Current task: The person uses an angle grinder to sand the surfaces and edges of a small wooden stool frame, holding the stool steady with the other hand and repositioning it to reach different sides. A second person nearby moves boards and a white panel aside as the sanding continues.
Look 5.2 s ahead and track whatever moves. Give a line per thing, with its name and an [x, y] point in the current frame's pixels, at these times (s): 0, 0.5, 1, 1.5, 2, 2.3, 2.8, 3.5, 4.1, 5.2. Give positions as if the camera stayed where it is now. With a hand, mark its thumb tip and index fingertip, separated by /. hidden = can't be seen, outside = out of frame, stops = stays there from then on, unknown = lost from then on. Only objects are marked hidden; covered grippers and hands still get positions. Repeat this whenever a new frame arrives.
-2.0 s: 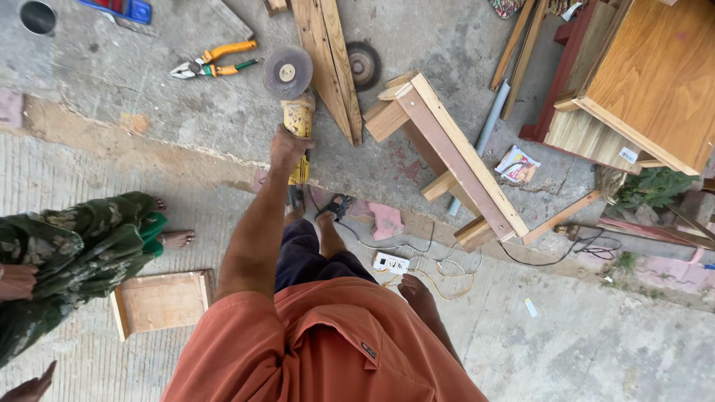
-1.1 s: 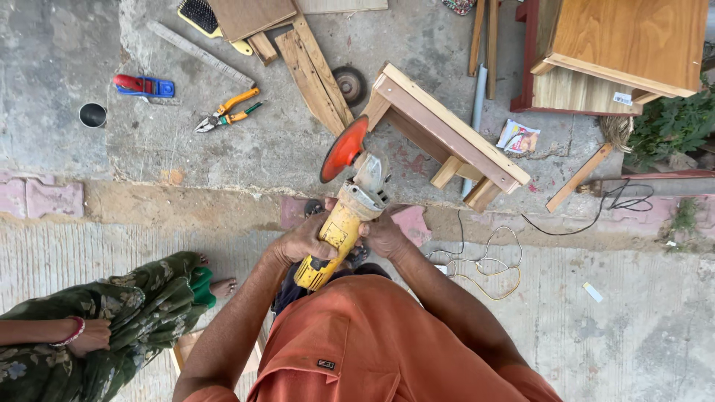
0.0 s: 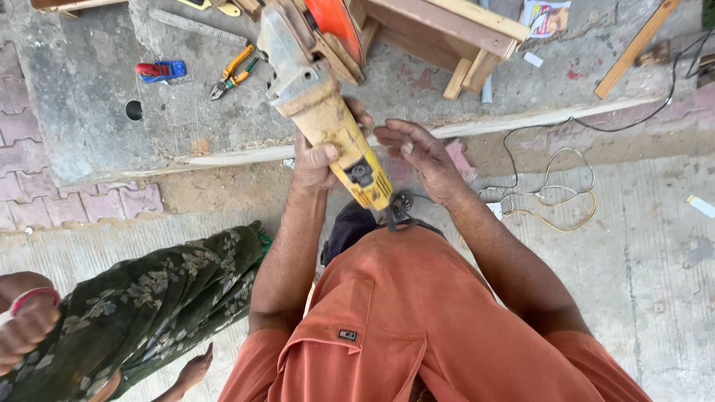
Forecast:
yellow angle grinder with orange sanding disc: [322, 115] [322, 114] [326, 103] [288, 51] [295, 22] [305, 21] [313, 21] [369, 48] [358, 42] [423, 52]
small wooden stool with white top: [438, 31] [438, 31] [438, 31] [438, 31] [425, 18] [424, 21] [425, 22] [434, 19] [425, 22] [401, 13]
left hand: [334, 154]/[342, 101] [313, 122]/[333, 82] [323, 105]/[338, 87] [310, 70]/[290, 41] [318, 48]/[295, 18] [328, 48]/[305, 22] [336, 47]/[311, 23] [380, 82]/[356, 46] [376, 73]/[352, 40] [432, 87]/[411, 43]
right hand: [406, 145]/[389, 123] [388, 192]/[356, 175] [369, 186]/[349, 176] [418, 134]/[419, 125] [478, 82]/[478, 69] [476, 84]/[476, 68] [476, 84]/[477, 66] [478, 86]/[480, 66] [478, 89]/[478, 68] [474, 97]/[472, 74]

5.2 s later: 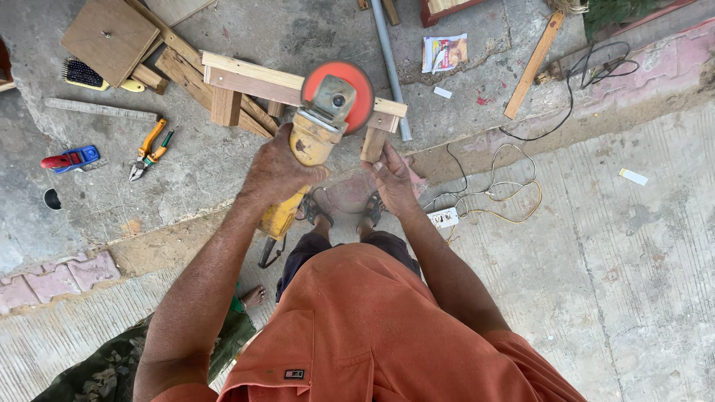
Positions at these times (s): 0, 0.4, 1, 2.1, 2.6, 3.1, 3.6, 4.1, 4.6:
yellow angle grinder with orange sanding disc: [313, 143] [246, 132] [258, 143] [133, 147] [152, 196] [167, 190] [197, 179] [191, 214] [191, 266]
small wooden stool with white top: [293, 95] [318, 96] [322, 103] [314, 94] [362, 72] [374, 87] [368, 86] [374, 81] [362, 41]
left hand: [328, 177]/[301, 134] [270, 162]/[238, 129] [281, 172]/[252, 137] [160, 157]/[139, 138] [173, 204]/[157, 185] [194, 202]/[172, 180] [222, 195]/[199, 172] [212, 221]/[193, 202] [207, 263]/[194, 257]
right hand: [379, 166]/[378, 136] [380, 161]/[380, 135] [380, 167]/[381, 138] [392, 135]/[372, 122] [346, 131]/[343, 116] [275, 128]/[290, 107] [402, 108]/[398, 90] [458, 105]/[481, 91] [431, 56]/[443, 31]

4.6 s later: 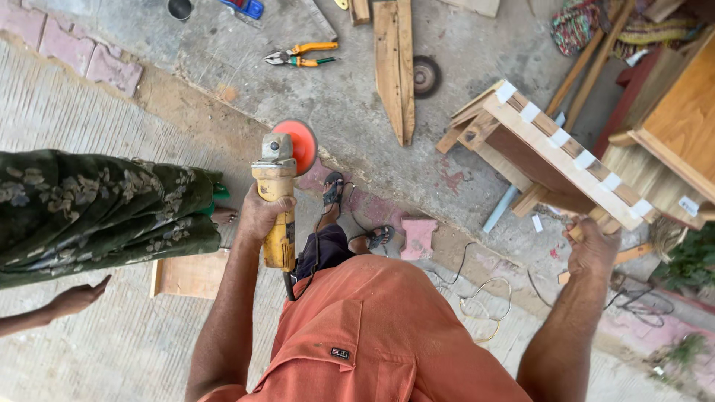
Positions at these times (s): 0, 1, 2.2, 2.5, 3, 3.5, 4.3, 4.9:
yellow angle grinder with orange sanding disc: [276, 190] [229, 186] [263, 237] [287, 224] [311, 166] [322, 166] [338, 215] [337, 217]
small wooden stool with white top: [547, 159] outside [273, 35] stops
small wooden stool with glossy orange woodgrain top: hidden hidden hidden hidden hidden outside [547, 107] [526, 188]
left hand: [293, 200]/[281, 183] [242, 195]/[235, 182] [280, 245]/[267, 240] [305, 232]/[291, 220] [331, 178]/[315, 159] [342, 180]/[318, 162] [358, 236]/[339, 210] [355, 239]/[343, 208]
right hand: [582, 216]/[603, 206] outside [337, 146]/[326, 121] outside unknown

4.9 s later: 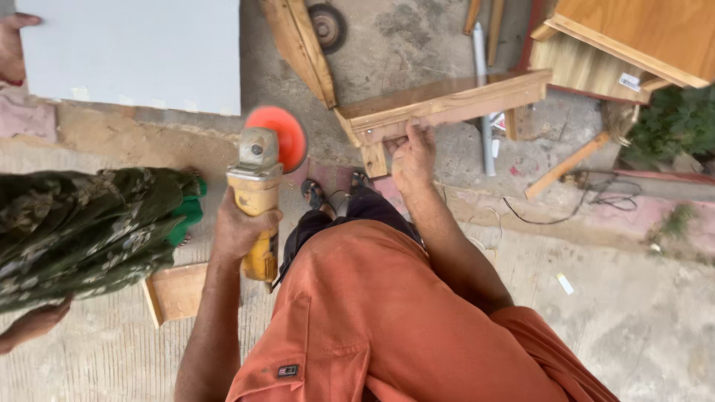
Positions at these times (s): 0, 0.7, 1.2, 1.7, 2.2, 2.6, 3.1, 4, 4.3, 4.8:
yellow angle grinder with orange sanding disc: [257, 195] [281, 175] [270, 185] [303, 192] [294, 185] [310, 181] [330, 170] [452, 162] [454, 159] [302, 154]
small wooden stool with glossy orange woodgrain top: [445, 108] [430, 89] [437, 91] [438, 103] [425, 114] [429, 122] [433, 125] [395, 124] [397, 125] [428, 121]
left hand: [281, 212]/[262, 185] [306, 193]/[276, 175] [294, 200]/[250, 177] [330, 214]/[292, 185] [322, 206]/[281, 182] [336, 204]/[299, 178] [353, 198]/[320, 167] [455, 197]/[440, 147] [457, 197]/[442, 145] [327, 180]/[294, 148]
right hand: [418, 124]/[421, 114] [456, 90]/[446, 93] [510, 97]/[503, 92] [526, 106]/[508, 106] [504, 153]/[488, 148] [502, 160]/[485, 152] [500, 162]/[483, 152] [491, 172]/[472, 148] [492, 173]/[474, 149] [506, 165]/[487, 149]

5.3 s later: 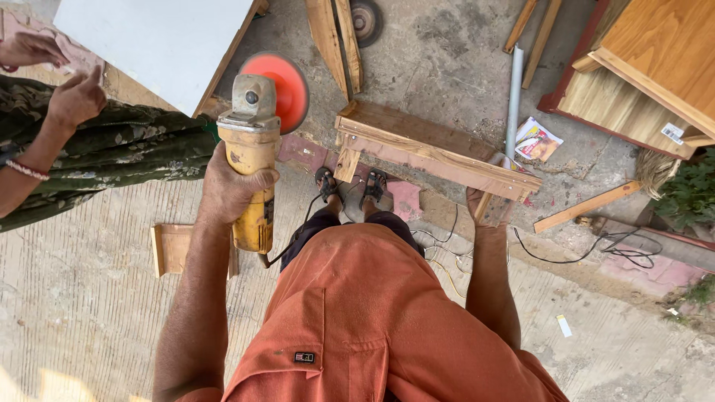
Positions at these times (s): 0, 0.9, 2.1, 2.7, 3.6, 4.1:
yellow angle grinder with orange sanding disc: [251, 154] [217, 163] [287, 175] [310, 174] [353, 168] [420, 172]
small wooden stool with glossy orange woodgrain top: [436, 154] [479, 127] [441, 149] [442, 140] [437, 137] [414, 131]
left hand: [275, 176]/[252, 144] [240, 186]/[219, 155] [305, 206]/[281, 167] [323, 209]/[300, 166] [362, 207]/[344, 160] [418, 211]/[412, 149]
right hand: [517, 168]/[507, 153] [446, 127]/[455, 122] [448, 170]/[434, 148] [452, 157]/[435, 136] [448, 151]/[435, 139] [448, 148]/[425, 128]

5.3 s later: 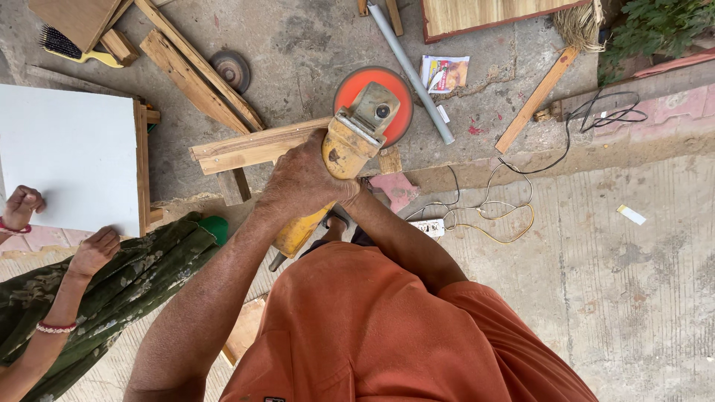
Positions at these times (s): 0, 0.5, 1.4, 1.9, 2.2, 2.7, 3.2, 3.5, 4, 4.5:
yellow angle grinder with orange sanding disc: [345, 153] [346, 149] [195, 216] [160, 246] [174, 250] [172, 259] [160, 265] [150, 268] [132, 272] [138, 256]
small wooden stool with glossy orange woodgrain top: [285, 145] [283, 146] [322, 133] [323, 142] [333, 138] [344, 82] [316, 100] [328, 94] [295, 158] [364, 136]
left hand: [351, 193]/[330, 138] [350, 191]/[329, 137] [227, 233]/[188, 211] [189, 255]/[159, 238] [200, 260]/[175, 244] [197, 267]/[173, 251] [188, 273]/[165, 255] [178, 278]/[154, 261] [156, 278]/[134, 259] [165, 267]/[139, 243]
right hand: [328, 135]/[310, 126] [326, 137]/[311, 123] [339, 141]/[313, 132] [363, 155]/[346, 137] [394, 140]/[380, 127] [374, 58]/[383, 43] [276, 137]/[283, 124] [288, 134]/[298, 118] [336, 156]/[329, 141] [402, 136]/[400, 125]

